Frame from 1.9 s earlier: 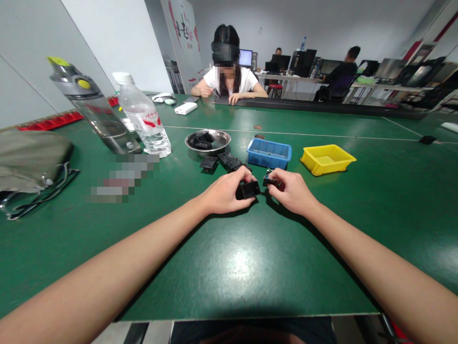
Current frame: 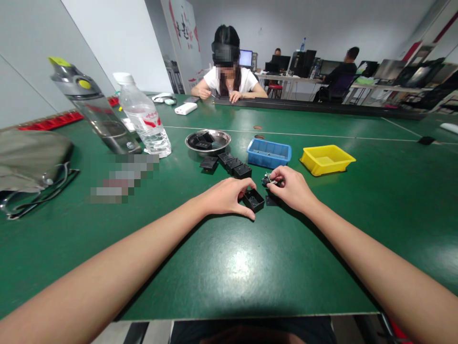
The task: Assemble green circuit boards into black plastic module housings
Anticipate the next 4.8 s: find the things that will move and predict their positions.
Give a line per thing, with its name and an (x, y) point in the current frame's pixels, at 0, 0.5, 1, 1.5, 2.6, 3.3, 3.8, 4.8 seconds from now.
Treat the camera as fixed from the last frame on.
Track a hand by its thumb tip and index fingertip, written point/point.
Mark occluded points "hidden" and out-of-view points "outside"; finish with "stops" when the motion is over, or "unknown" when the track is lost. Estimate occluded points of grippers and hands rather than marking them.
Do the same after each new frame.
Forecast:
black plastic housing: (253, 200) (254, 199) (253, 198) (253, 199) (254, 197) (254, 197) (252, 195) (254, 189)
left hand: (257, 221)/(254, 194) (256, 211)/(249, 195) (256, 211)/(250, 195) (256, 211)/(250, 195) (256, 208)/(250, 194) (256, 208)/(249, 194) (255, 206)/(249, 192) (253, 198)/(252, 186)
right hand: (270, 185)/(271, 181) (271, 188)/(270, 185) (268, 185)/(269, 184) (269, 186)/(270, 184) (269, 187)/(269, 185) (269, 187)/(270, 186) (272, 181)/(274, 179) (262, 194)/(261, 196)

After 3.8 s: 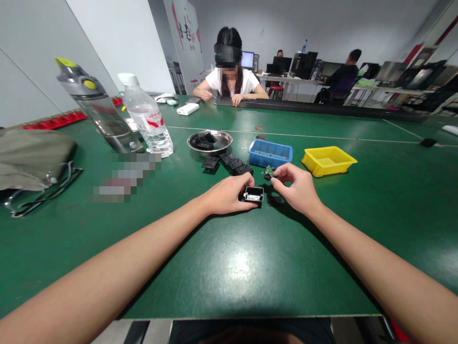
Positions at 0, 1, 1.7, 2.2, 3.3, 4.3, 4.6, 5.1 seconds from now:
black plastic housing: (253, 195) (255, 189) (252, 193) (252, 194) (253, 195) (252, 196) (252, 200) (266, 190)
green circuit board: (270, 173) hidden hidden hidden hidden hidden (259, 202) (267, 189)
left hand: (256, 206)/(250, 192) (254, 198)/(253, 187) (253, 201)/(255, 190) (252, 202)/(260, 190) (255, 203)/(256, 195) (261, 210)/(271, 175) (260, 214)/(273, 178) (262, 202)/(266, 182)
right hand: (273, 181)/(276, 180) (264, 194)/(262, 197) (259, 192)/(260, 195) (262, 193)/(263, 196) (258, 196)/(265, 198) (260, 201)/(263, 187) (256, 208)/(249, 184) (258, 190)/(261, 184)

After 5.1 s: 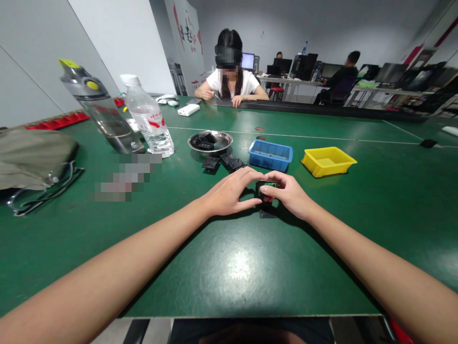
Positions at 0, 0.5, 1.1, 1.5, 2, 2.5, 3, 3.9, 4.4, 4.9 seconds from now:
black plastic housing: (266, 190) (263, 187) (256, 187) (256, 186) (255, 186) (256, 190) (257, 189) (259, 191) stops
green circuit board: (267, 189) (263, 184) (256, 184) (255, 184) (255, 184) (255, 189) (254, 187) (259, 189) stops
flat black plastic lid: (268, 213) (268, 213) (266, 211) (267, 209) (271, 196) (266, 184) (264, 183) (276, 175) (265, 179) (263, 182)
left hand: (262, 202)/(266, 182) (258, 194)/(258, 187) (251, 192)/(252, 185) (252, 192)/(253, 186) (252, 192)/(253, 187) (252, 195)/(255, 189) (258, 194)/(258, 177) (256, 195)/(256, 190) stops
right hand: (258, 190)/(261, 184) (260, 186)/(263, 176) (264, 222)/(263, 208) (267, 217)/(262, 208) (266, 197)/(257, 197) (267, 186)/(261, 178) (265, 187)/(259, 179) (271, 181)/(272, 168) (269, 182)/(268, 177) (267, 182)/(265, 179)

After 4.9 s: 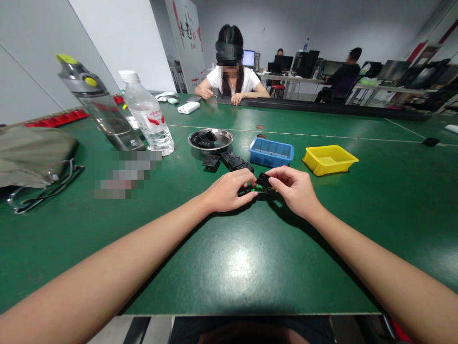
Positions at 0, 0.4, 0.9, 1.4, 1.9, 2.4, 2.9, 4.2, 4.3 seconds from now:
black plastic housing: (260, 190) (260, 190) (260, 190) (259, 190) (258, 190) (259, 190) (256, 186) (255, 171) (255, 171)
flat black plastic lid: (264, 181) (263, 183) (262, 185) (262, 187) (258, 186) (259, 186) (256, 182) (256, 168) (256, 168)
left hand: (257, 194)/(255, 190) (256, 192)/(254, 190) (252, 187)/(255, 186) (259, 193)/(256, 184) (258, 193)/(251, 188) (259, 194)/(255, 188) (258, 191)/(250, 184) (218, 159)/(220, 158) (202, 153)/(203, 147)
right hand: (268, 181)/(265, 178) (268, 181)/(265, 178) (266, 184)/(265, 182) (265, 185)/(264, 183) (262, 192)/(260, 187) stops

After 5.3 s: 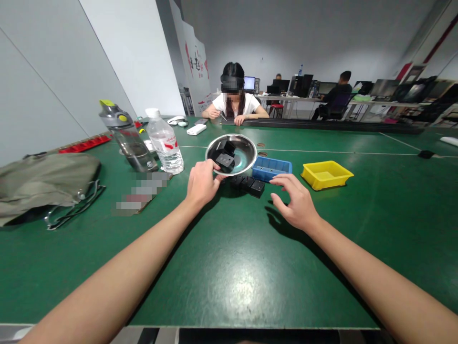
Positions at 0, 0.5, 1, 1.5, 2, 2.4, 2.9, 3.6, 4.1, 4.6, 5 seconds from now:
round steel bowl: (231, 155) (271, 188) (253, 169) (210, 159) (214, 161) stops
black plastic housing: (225, 161) (268, 195) (285, 185) (262, 232) stops
blue plastic tray: (272, 169) (272, 169) (272, 169) (272, 169) (272, 170) (278, 166) (260, 172) (260, 172) (277, 170) stops
green circuit board: hidden hidden hidden hidden hidden (267, 167) (249, 179) (242, 181) (253, 210) (256, 212) (257, 212)
left hand: (221, 174)/(218, 171) (246, 197)/(249, 196) (234, 186)/(234, 181) (209, 172)/(203, 169) (199, 176)/(205, 167) (210, 171)/(207, 160) (242, 190)/(251, 179) (239, 181)/(244, 179) (253, 203)/(254, 208) (256, 211)/(260, 208) (257, 213)/(261, 210)
right hand: (274, 195)/(268, 185) (273, 193)/(273, 187) (287, 179)/(285, 185) (255, 218)/(257, 224) (282, 186)/(282, 177) (285, 182)/(290, 184) (276, 190)/(279, 196) (277, 189)/(279, 193) (285, 181)/(290, 183) (305, 177)/(308, 168) (309, 171)/(311, 172)

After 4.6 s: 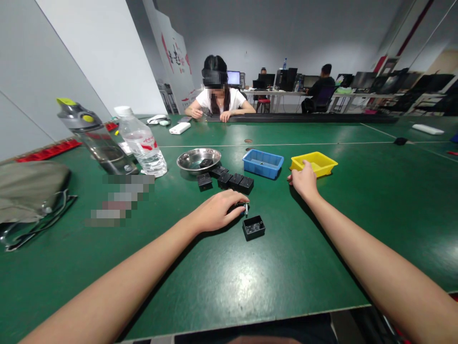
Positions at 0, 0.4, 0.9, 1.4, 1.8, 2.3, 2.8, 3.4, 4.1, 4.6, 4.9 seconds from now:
black plastic housing: (253, 227) (253, 227) (253, 227) (253, 227) (253, 227) (253, 227) (253, 227) (253, 227) (250, 217) (250, 216) (247, 198)
yellow plastic tray: (313, 164) (306, 161) (273, 154) (234, 181) (236, 182) (264, 156) (311, 161) (307, 167) stops
flat black plastic lid: hidden hidden (275, 165) (246, 189) (245, 193) (244, 198) (250, 201) (259, 209) stops
left hand: (244, 208)/(249, 206) (246, 211)/(250, 207) (244, 203)/(246, 194) (247, 201)/(247, 195) (250, 207)/(250, 201) (243, 201)/(242, 205) (248, 206)/(254, 201) (256, 220)/(252, 211) (248, 226)/(246, 215) (245, 224)/(247, 212) (244, 209)/(240, 196)
right hand: (293, 171)/(295, 161) (296, 164)/(298, 166) (282, 168)/(287, 172) (254, 190)/(258, 198) (256, 189)/(261, 197) (275, 171)/(276, 178) (294, 164)/(296, 163) (264, 182)/(266, 187) (262, 216)/(256, 211) (264, 208)/(259, 207) (264, 209)/(260, 208)

